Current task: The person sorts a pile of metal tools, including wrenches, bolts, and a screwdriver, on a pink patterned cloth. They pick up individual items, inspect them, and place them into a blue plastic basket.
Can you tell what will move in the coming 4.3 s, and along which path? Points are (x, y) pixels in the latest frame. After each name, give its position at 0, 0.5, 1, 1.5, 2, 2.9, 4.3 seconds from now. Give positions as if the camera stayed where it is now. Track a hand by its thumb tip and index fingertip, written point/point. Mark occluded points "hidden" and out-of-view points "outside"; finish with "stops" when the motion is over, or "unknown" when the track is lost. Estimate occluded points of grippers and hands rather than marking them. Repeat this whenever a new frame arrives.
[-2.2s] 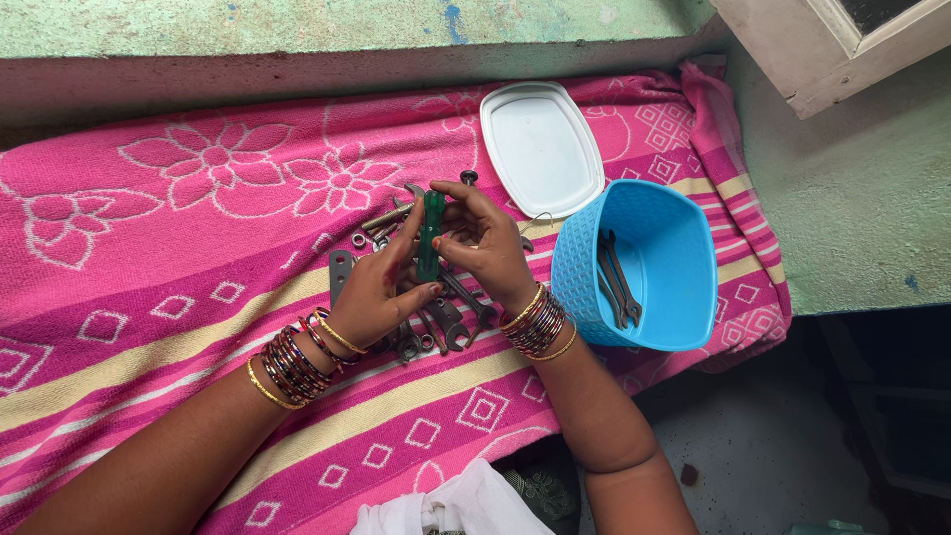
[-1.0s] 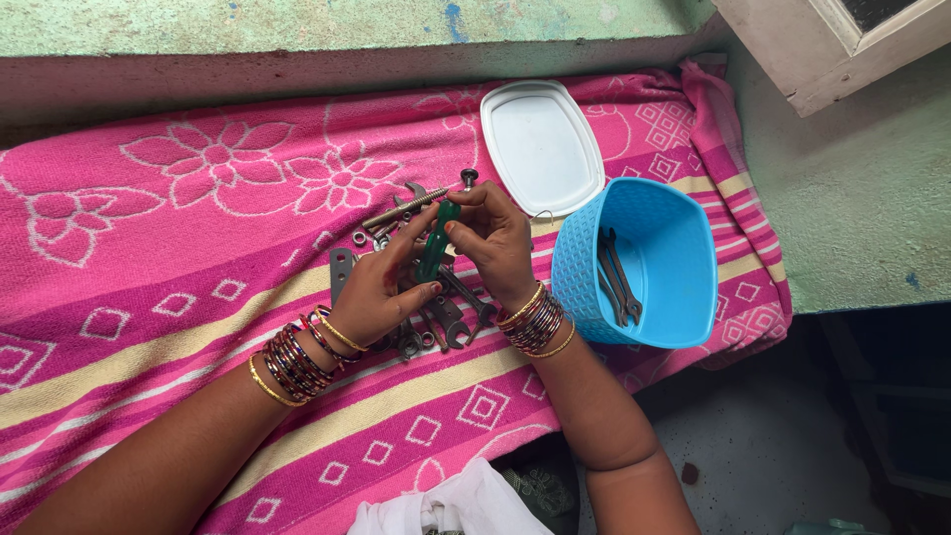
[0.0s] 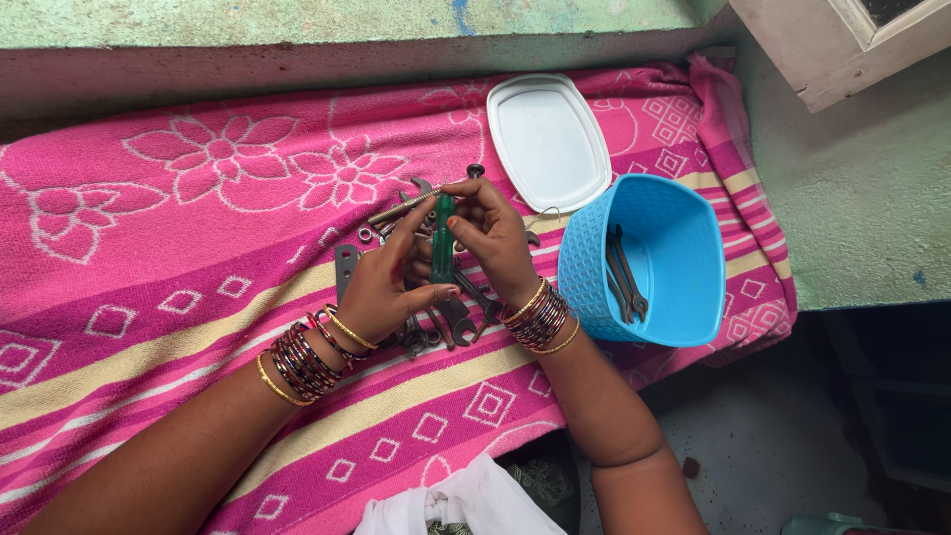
left hand: (452, 295)/(428, 197) (447, 294)/(426, 197) (437, 277)/(415, 187) (437, 276)/(422, 190) (446, 292)/(437, 204) (447, 287)/(427, 197) (419, 276)/(423, 191)
right hand: (451, 221)/(447, 194) (441, 250)/(434, 189) (433, 268)/(436, 173) (438, 253)/(441, 180) (458, 219)/(456, 202) (447, 232)/(444, 190) (430, 263)/(440, 188)

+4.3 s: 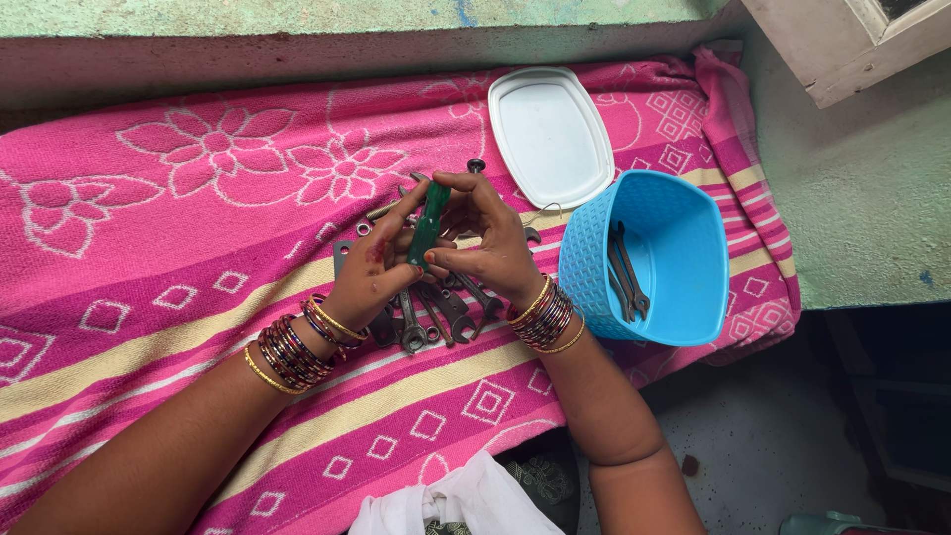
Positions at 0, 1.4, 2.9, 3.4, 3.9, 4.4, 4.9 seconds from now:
green screwdriver handle: (428, 224) (453, 239) (438, 219) (435, 217) (443, 219) (448, 216) (443, 223)
left hand: (418, 270)/(422, 183) (455, 297)/(448, 207) (433, 265)/(429, 195) (433, 266)/(426, 195) (435, 266)/(431, 199) (442, 269)/(431, 216) (447, 274)/(434, 239)
right hand: (429, 256)/(439, 180) (477, 195)/(467, 189) (440, 237)/(446, 167) (437, 235)/(443, 166) (459, 202)/(452, 170) (461, 194)/(452, 164) (444, 207)/(441, 176)

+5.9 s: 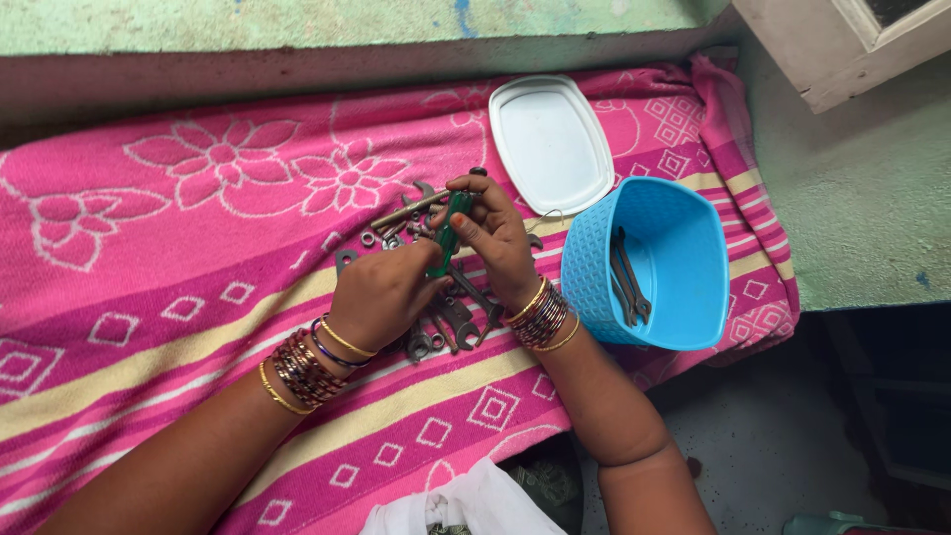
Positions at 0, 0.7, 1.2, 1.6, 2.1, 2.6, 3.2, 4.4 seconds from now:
left hand: (449, 284)/(435, 261) (447, 289)/(435, 223) (451, 296)/(447, 230) (453, 296)/(445, 229) (444, 287)/(433, 220) (442, 293)/(434, 215) stops
right hand: (456, 217)/(452, 186) (441, 259)/(447, 181) (472, 217)/(460, 198) (477, 204)/(456, 197) (440, 258)/(444, 183) (437, 277)/(437, 169) (446, 254)/(442, 179) (453, 231)/(446, 184)

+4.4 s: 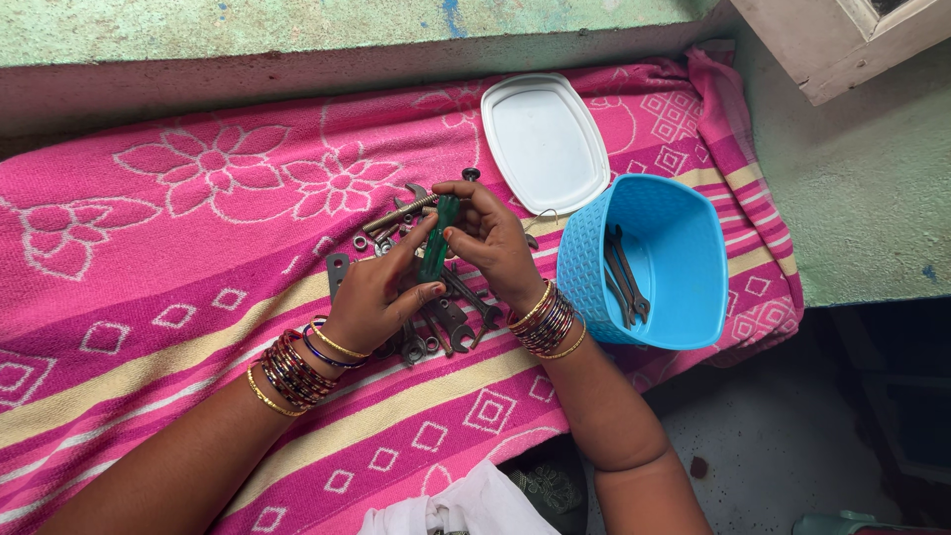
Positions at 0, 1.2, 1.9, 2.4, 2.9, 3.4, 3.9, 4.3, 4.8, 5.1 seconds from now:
left hand: (441, 291)/(429, 214) (443, 299)/(437, 220) (443, 291)/(426, 212) (438, 290)/(412, 202) (430, 279)/(416, 203) (432, 276)/(423, 203) (438, 283)/(432, 209) (438, 292)/(441, 220) (437, 282)/(430, 211) (439, 281)/(429, 208)
right hand: (446, 234)/(438, 187) (464, 217)/(448, 199) (448, 221)/(437, 186) (432, 265)/(431, 174) (427, 271)/(427, 168) (437, 249)/(432, 174) (460, 207)/(444, 190) (477, 197)/(456, 199) (452, 218)/(441, 187) (447, 233)/(437, 185)

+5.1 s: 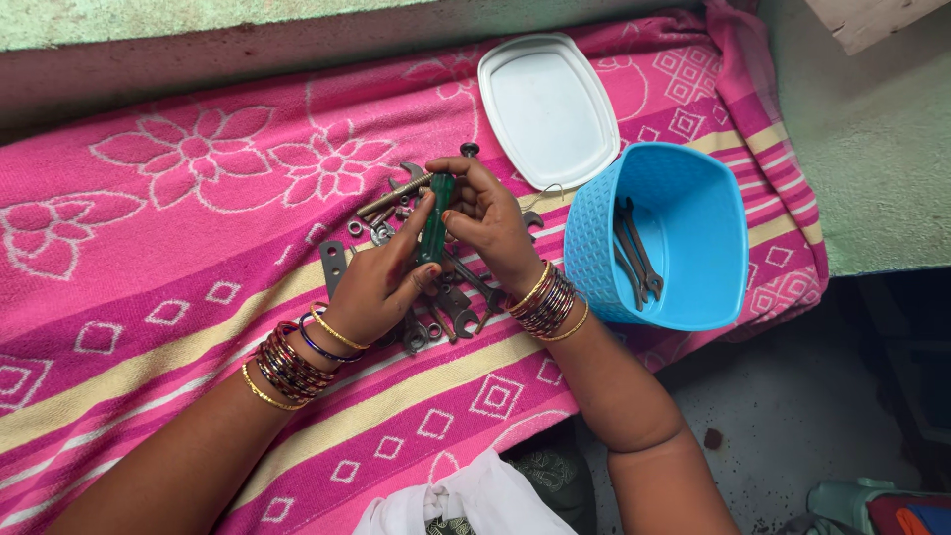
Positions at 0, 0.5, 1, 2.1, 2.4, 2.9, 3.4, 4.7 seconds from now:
green screwdriver handle: (437, 217) (429, 216) (427, 211) (442, 226) (443, 227) (432, 221) (421, 198) (422, 218)
left hand: (439, 269)/(425, 192) (439, 278)/(417, 185) (432, 262)/(416, 182) (436, 275)/(435, 201) (441, 283)/(432, 200) (441, 279)/(420, 202) (417, 248)/(402, 181) (430, 271)/(417, 187)
right hand: (445, 218)/(433, 167) (433, 250)/(425, 154) (429, 250)/(431, 145) (472, 184)/(449, 172) (471, 182)/(447, 175) (445, 209)/(429, 160) (426, 236)/(437, 138) (427, 237)/(431, 162)

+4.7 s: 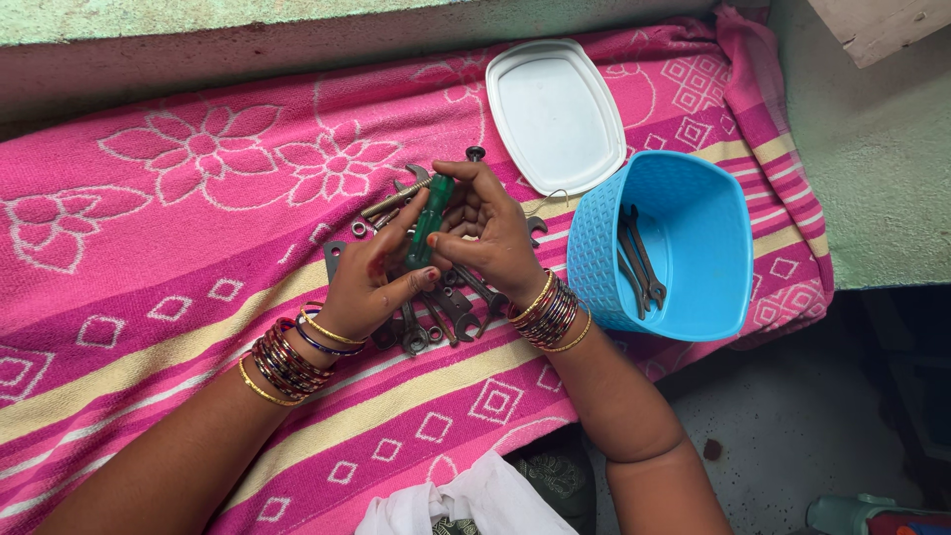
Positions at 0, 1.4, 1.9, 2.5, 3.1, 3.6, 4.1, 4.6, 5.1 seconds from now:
green screwdriver handle: (428, 221) (438, 227) (404, 233) (427, 239) (410, 231) (294, 195) (397, 233) (402, 238) (407, 235)
left hand: (434, 275)/(424, 190) (410, 253)/(419, 251) (410, 249)/(387, 214) (405, 247)/(406, 211) (397, 233)/(393, 196) (341, 201)/(329, 178) (392, 230)/(396, 197) (390, 241)/(407, 197) (399, 237)/(408, 198)
right hand: (433, 240)/(439, 166) (438, 235)/(444, 205) (442, 229)/(425, 217) (420, 266)/(423, 229) (414, 265)/(412, 224) (562, 177)/(537, 151) (479, 207)/(482, 183) (418, 272)/(410, 234) (424, 262)/(419, 227)

